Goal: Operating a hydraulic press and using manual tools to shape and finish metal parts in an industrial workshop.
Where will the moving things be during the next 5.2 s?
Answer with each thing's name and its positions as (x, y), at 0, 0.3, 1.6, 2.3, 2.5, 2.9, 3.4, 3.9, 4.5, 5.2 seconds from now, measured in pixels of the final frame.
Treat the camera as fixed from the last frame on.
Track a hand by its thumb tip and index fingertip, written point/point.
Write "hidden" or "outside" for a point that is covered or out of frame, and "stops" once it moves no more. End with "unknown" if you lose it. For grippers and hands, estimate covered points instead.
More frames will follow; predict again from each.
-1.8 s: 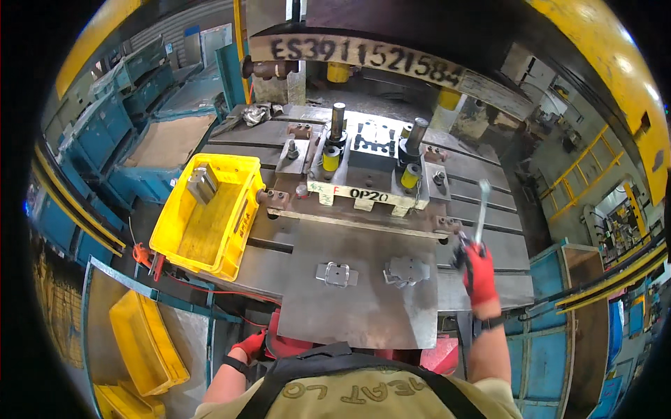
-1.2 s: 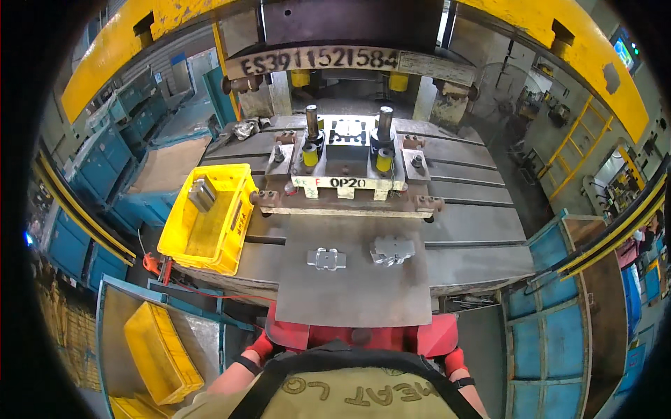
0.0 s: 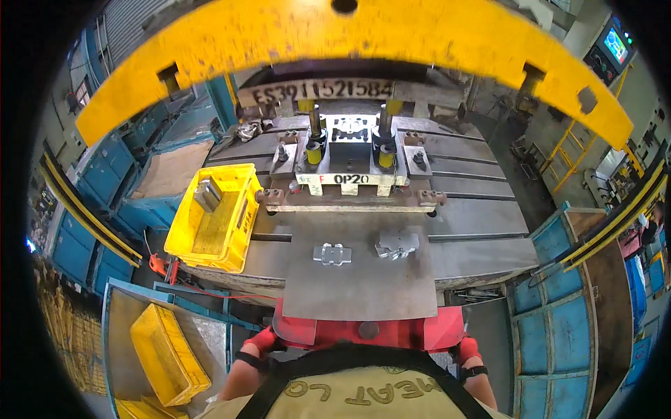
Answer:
long metal pickup tool: hidden (492, 288) (430, 253) (400, 179) (390, 144) (394, 149) (382, 148) (510, 272) hidden hidden
notched metal plate: (350, 128) (350, 128) (338, 188) (336, 263) (333, 256) stops
notched metal plate: (398, 243) (398, 243) (400, 206) (348, 141) (355, 128) (358, 136) (351, 129) (351, 129) (351, 129) hidden
left hand: (292, 332)/(294, 335) (265, 279)/(268, 281) (326, 195)/(329, 193) (348, 282)/(349, 249) (328, 279)/(318, 255) (277, 321)/(280, 321) (291, 335)/(286, 334) (298, 345)/(298, 340) (299, 334)/(301, 322) (302, 335)/(303, 326)
right hand: (468, 330)/(466, 331) (483, 305)/(479, 309) (442, 277)/(427, 279) (415, 192)/(406, 197) (403, 150)/(400, 164) (402, 154)/(399, 163) (392, 150)/(393, 166) (498, 287)/(504, 281) (455, 343)/(450, 346) (447, 341)/(446, 343)

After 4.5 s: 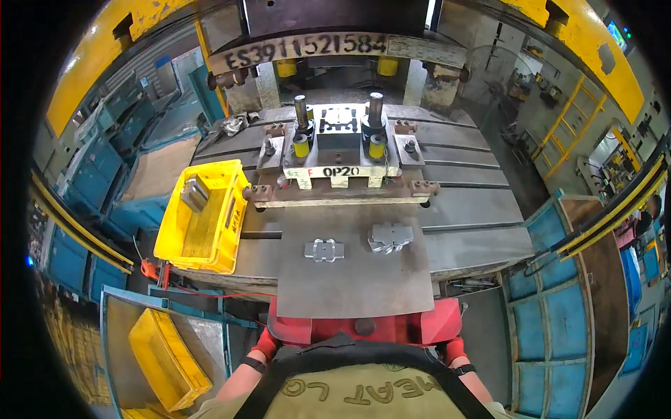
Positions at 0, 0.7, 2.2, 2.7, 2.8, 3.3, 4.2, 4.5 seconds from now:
long metal pickup tool: hidden hidden (425, 271) (418, 234) (413, 222) (388, 150) (367, 137) (417, 159)
notched metal plate: (339, 116) hidden (337, 112) (322, 251) stops
notched metal plate: (391, 236) (391, 236) (402, 225) (381, 195) (372, 185) (344, 124) (339, 121) (339, 121)
left hand: (296, 329)/(297, 317) (299, 330)/(299, 320) (332, 102)/(329, 103) (318, 257)/(317, 248) (322, 265)/(317, 249) (321, 263)/(311, 243) (284, 328)/(286, 329) (287, 329)/(289, 334)
right hand: (452, 332)/(447, 335) (444, 331)/(442, 332) (429, 317)/(427, 305) (429, 260)/(416, 262) (427, 243)/(414, 248) (404, 166)/(395, 174) (376, 141)/(374, 158) (426, 176)/(424, 177)

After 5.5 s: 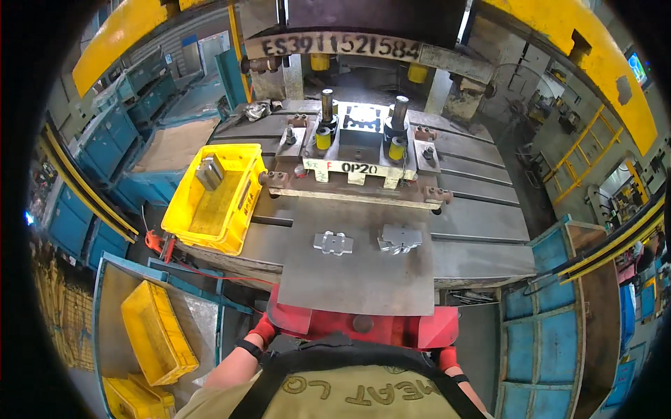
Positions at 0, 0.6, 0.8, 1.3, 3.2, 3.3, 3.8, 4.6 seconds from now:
long metal pickup tool: hidden hidden hidden (438, 273) (413, 227) (404, 207) (395, 135) (387, 137)
notched metal plate: (362, 116) (362, 116) (362, 116) (362, 116) (342, 250) (342, 251) (342, 252) (333, 242)
notched metal plate: (401, 237) (401, 237) (401, 237) (401, 237) (375, 192) (359, 174) (363, 126) (361, 117)
left hand: (296, 308)/(299, 304) (301, 304)/(305, 299) (289, 315)/(290, 310) (318, 157)/(317, 156) (348, 267)/(351, 235) (348, 268)/(352, 235) (347, 275)/(350, 239) (260, 306)/(256, 304)
right hand: (446, 338)/(443, 338) (445, 335)/(440, 339) (452, 339)/(450, 343) (448, 294)/(438, 297) (431, 251)/(413, 256) (425, 229)/(409, 235) (407, 139)/(407, 155) (397, 142)/(398, 157)

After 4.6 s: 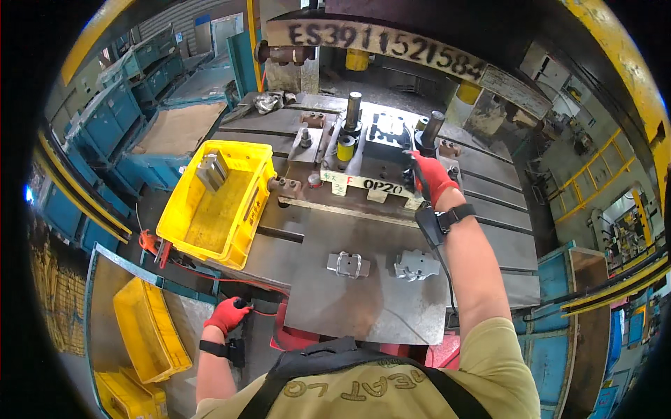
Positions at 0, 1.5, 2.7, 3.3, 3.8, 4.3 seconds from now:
long metal pickup tool: (411, 147) hidden (487, 340) (430, 284) (420, 286) (424, 284)
notched metal plate: (388, 129) (388, 129) (388, 129) (388, 129) (387, 125) (381, 112)
left hand: (260, 310)/(255, 306) (301, 297)/(303, 292) (269, 294)/(268, 291) (379, 125)/(365, 116) (368, 126)/(361, 123) (368, 98)/(366, 99)
right hand: (421, 153)/(420, 169) (444, 347)/(439, 346) (476, 344)/(472, 349) (429, 314)/(430, 307) (417, 320)/(422, 309) (421, 319)/(424, 312)

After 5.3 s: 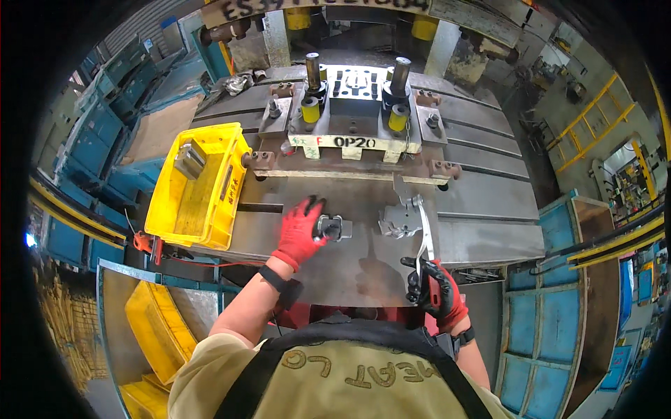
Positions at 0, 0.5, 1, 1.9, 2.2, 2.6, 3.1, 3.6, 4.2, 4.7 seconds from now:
long metal pickup tool: (426, 233) (391, 104) (382, 101) (509, 211) (488, 313) (467, 297) (466, 295) (464, 300) (422, 244) (415, 256)
notched metal plate: (404, 192) (356, 84) stops
left hand: (333, 235)/(328, 207) (349, 252)/(351, 215) (348, 254)/(355, 223) (272, 306)/(271, 302) (302, 309)/(304, 299) (302, 304)/(303, 292) (304, 293)/(305, 283) (289, 299)/(294, 294) (318, 108)/(316, 105) (342, 86)/(327, 83)
right hand: (440, 265)/(420, 265) (411, 130)/(406, 147) (398, 112)/(396, 132) (496, 237)/(496, 232) (484, 318)/(477, 322) (454, 311)/(451, 312) (452, 310)/(449, 313) (463, 310)/(458, 312) (433, 272)/(425, 276) (419, 288)/(418, 287)

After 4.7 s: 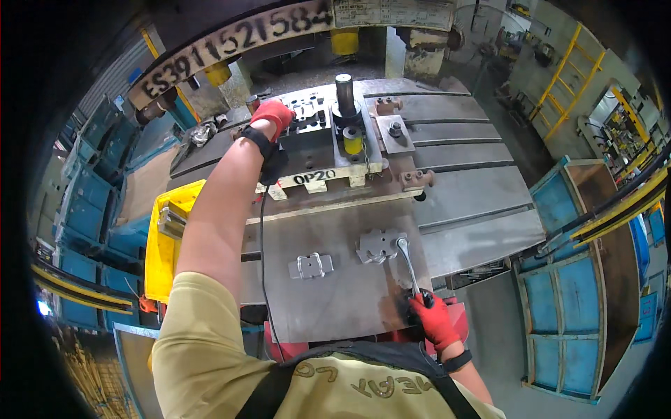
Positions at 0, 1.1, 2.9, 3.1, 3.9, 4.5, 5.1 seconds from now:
long metal pickup tool: (411, 269) (421, 261) (426, 254) (426, 255) (430, 257) (458, 221) (449, 234)
notched metal plate: (306, 111) (297, 158) (304, 260) stops
notched metal plate: (381, 244) (384, 234) (384, 234) (386, 234) (388, 235) (396, 268) (379, 237)
left hand: (301, 113)/(287, 113) (281, 163)/(286, 157) (373, 234)/(376, 233) (375, 231)/(380, 232) (374, 231)/(382, 231) (383, 266)/(390, 256) (364, 232)/(371, 231)
right hand: (421, 300)/(421, 299) (430, 295)/(431, 296) (437, 294)/(433, 284) (436, 294)/(432, 285) (430, 305)/(426, 297) (430, 274)/(437, 260) (430, 276)/(437, 271)

